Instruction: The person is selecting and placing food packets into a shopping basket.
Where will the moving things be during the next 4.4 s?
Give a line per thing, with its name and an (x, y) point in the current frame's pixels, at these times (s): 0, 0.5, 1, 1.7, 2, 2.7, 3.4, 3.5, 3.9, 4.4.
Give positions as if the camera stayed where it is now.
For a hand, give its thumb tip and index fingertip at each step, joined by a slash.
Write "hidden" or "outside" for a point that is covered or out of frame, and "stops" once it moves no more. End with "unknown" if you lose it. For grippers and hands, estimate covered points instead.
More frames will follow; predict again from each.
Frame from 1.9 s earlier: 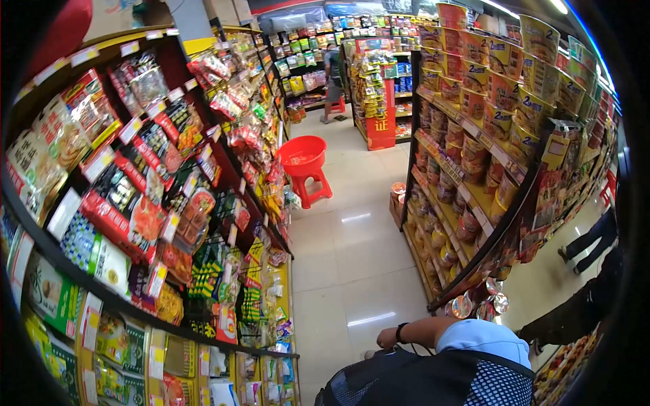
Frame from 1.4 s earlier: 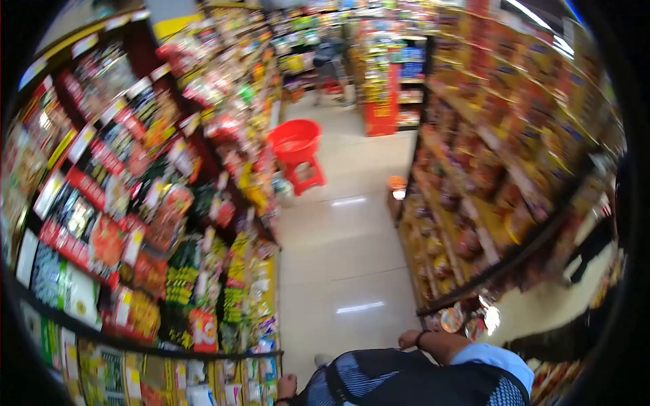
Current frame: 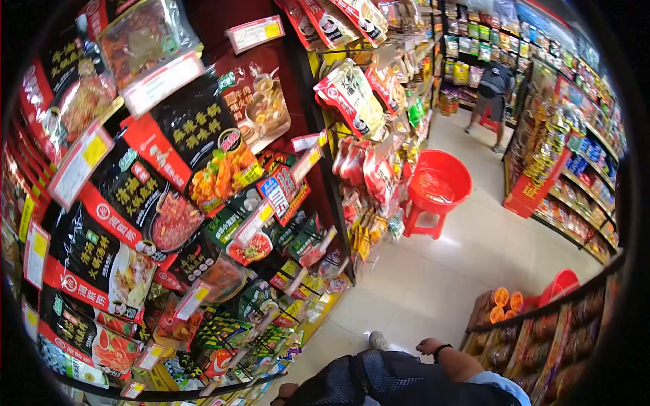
left hand: (300, 385)/(297, 386) (309, 361)/(310, 364) (315, 381)/(316, 382) outside outside outside outside outside (199, 399)/(204, 398) (154, 354)/(149, 355)
right hand: (417, 346)/(419, 346) (403, 301)/(404, 303) (424, 312)/(427, 313) (370, 334)/(372, 335) (371, 342)/(374, 342) (371, 344)/(375, 344) (373, 339)/(376, 339) (373, 334)/(376, 334) (377, 327)/(380, 328) (387, 334)/(390, 335)

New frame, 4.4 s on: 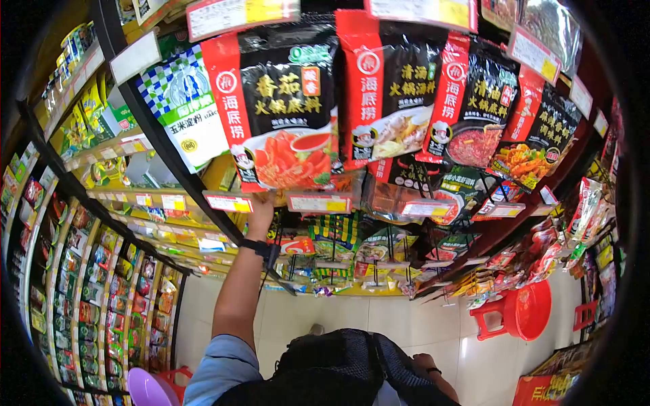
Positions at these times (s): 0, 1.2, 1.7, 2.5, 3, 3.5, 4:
purple and red seasoning packet: (247, 187) (235, 177) (240, 189) (224, 210) (220, 228) (203, 237) (254, 269)
left hand: (271, 189)/(262, 184) (263, 212)/(267, 206) (261, 217)/(273, 211) (252, 243)/(267, 237) (255, 272)/(269, 264) (233, 277)/(244, 258) (268, 295)/(278, 277)
right hand: (413, 357)/(412, 360) (379, 360)/(378, 362) (370, 370)/(370, 370) (360, 349)/(361, 348) (261, 266)/(267, 249) (267, 268)/(270, 254) (296, 296)/(298, 283)

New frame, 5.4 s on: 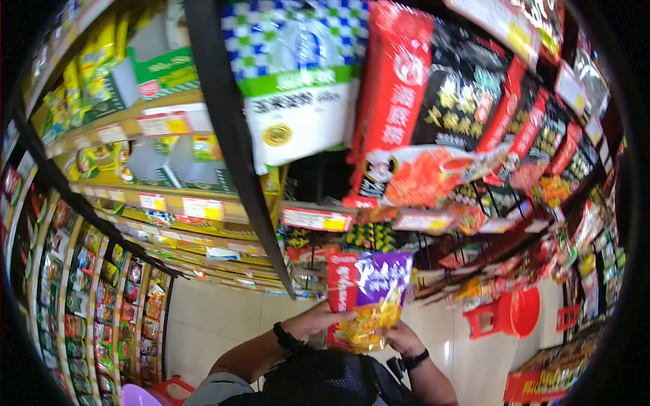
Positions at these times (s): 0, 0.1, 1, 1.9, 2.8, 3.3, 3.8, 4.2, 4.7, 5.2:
purple and red seasoning packet: (366, 299) (371, 301) (385, 304) (412, 313) (353, 309) (382, 340) (448, 371) (484, 357) (504, 347) (514, 336)
left hand: (354, 311)/(362, 299) (356, 308)/(362, 299) (361, 331)/(375, 311) (346, 303)/(357, 299) (351, 310)/(357, 301) (406, 352)/(407, 346) (483, 376)/(484, 374) (520, 355)/(518, 354) (534, 334)/(531, 337) (540, 324)/(536, 325)
right hand: (377, 327)/(371, 314) (378, 324)/(374, 313) (390, 329)/(392, 310) (422, 323)/(413, 315) (377, 315)/(372, 306) (440, 363)/(433, 352) (488, 390)/(481, 386) (504, 386)/(499, 381) (526, 360)/(521, 357) (535, 344)/(531, 341)

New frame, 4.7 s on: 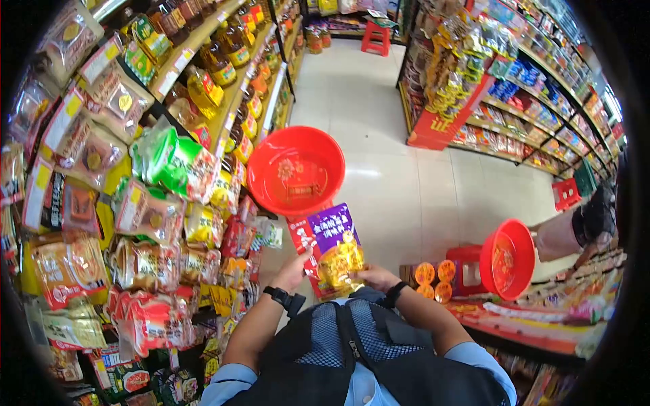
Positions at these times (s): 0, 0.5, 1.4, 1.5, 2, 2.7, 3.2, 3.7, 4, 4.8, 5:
purple and red seasoning packet: (328, 251) (324, 220) (295, 281) (297, 288) (309, 269) (307, 183) (296, 177) stops
left hand: (309, 246)/(316, 242) (298, 223)/(303, 220) (275, 324)/(276, 314) (276, 336)/(276, 325) (313, 352)/(314, 351) (311, 304)/(308, 305) (319, 300)/(320, 300) (325, 288)/(326, 291) (306, 272)/(307, 276) (339, 343)/(343, 343) (334, 348)/(337, 346)
right hand: (351, 273)/(344, 268) (343, 215)/(335, 216) (296, 304)/(297, 302) (291, 310)/(289, 307) (302, 274)/(304, 273) (310, 165)/(311, 168) (304, 145)/(305, 147) (377, 199)/(383, 197) (340, 192)/(340, 192) (334, 233)/(339, 232) (329, 249)/(334, 246)

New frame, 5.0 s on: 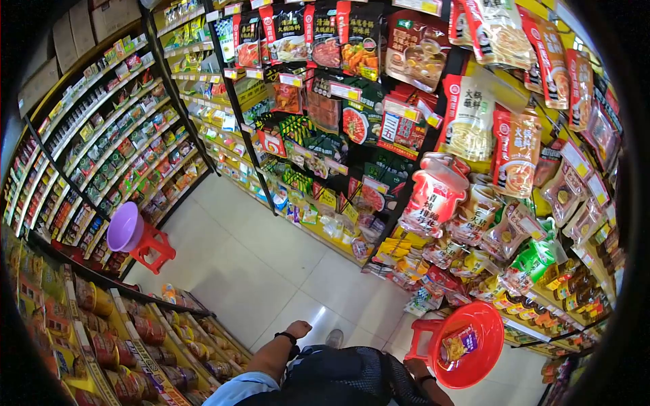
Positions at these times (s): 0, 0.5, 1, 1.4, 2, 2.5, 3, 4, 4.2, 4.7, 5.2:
purple and red seasoning packet: (459, 343) (459, 343) (459, 343) (459, 343) (461, 343) (456, 337) (467, 341) (243, 274) (218, 249) (198, 204) (200, 172)
left hand: (311, 325)/(308, 326) (302, 335)/(299, 335) (320, 331)/(320, 334) (341, 329)/(339, 332) (389, 353)/(385, 352) (391, 361)/(388, 356) (401, 338)/(396, 339) (231, 279)/(235, 276) (210, 256)/(213, 254) (191, 208)/(193, 206) (191, 172)/(194, 171)
right hand: (404, 360)/(403, 364) (403, 373)/(401, 375) (405, 372)/(407, 372) (444, 372)/(443, 375) (468, 348)/(463, 359) (462, 338)/(458, 343) (472, 346)/(471, 342) (285, 273)/(284, 276) (314, 274)/(318, 278) (286, 224)/(289, 226) (264, 224)/(270, 230)

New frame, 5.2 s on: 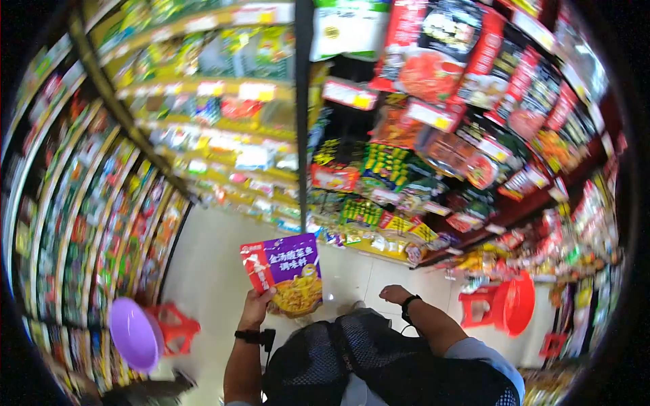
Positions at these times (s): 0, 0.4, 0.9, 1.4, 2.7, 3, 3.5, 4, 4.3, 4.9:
purple and red seasoning packet: (283, 275) (314, 238) (327, 181) (339, 148) (340, 149) (342, 154) (351, 152) (348, 145) (342, 149) (333, 132)
left hand: (275, 286)/(278, 281) (300, 244)/(303, 238) (312, 181)/(315, 180) (319, 151)/(319, 151) (318, 139)/(322, 141) (317, 147)/(321, 152) (321, 144)/(325, 147) (323, 134)/(329, 137) (319, 142)/(324, 144) (333, 119)/(330, 121)
right hand: (380, 293)/(383, 294) (391, 320)/(392, 320) (391, 286)/(391, 288) (397, 307)/(395, 309) (362, 304)/(360, 309) (371, 293)/(370, 296) (373, 301)/(374, 304) (361, 295)/(362, 298) (363, 296)/(364, 300) (388, 295)/(386, 298)

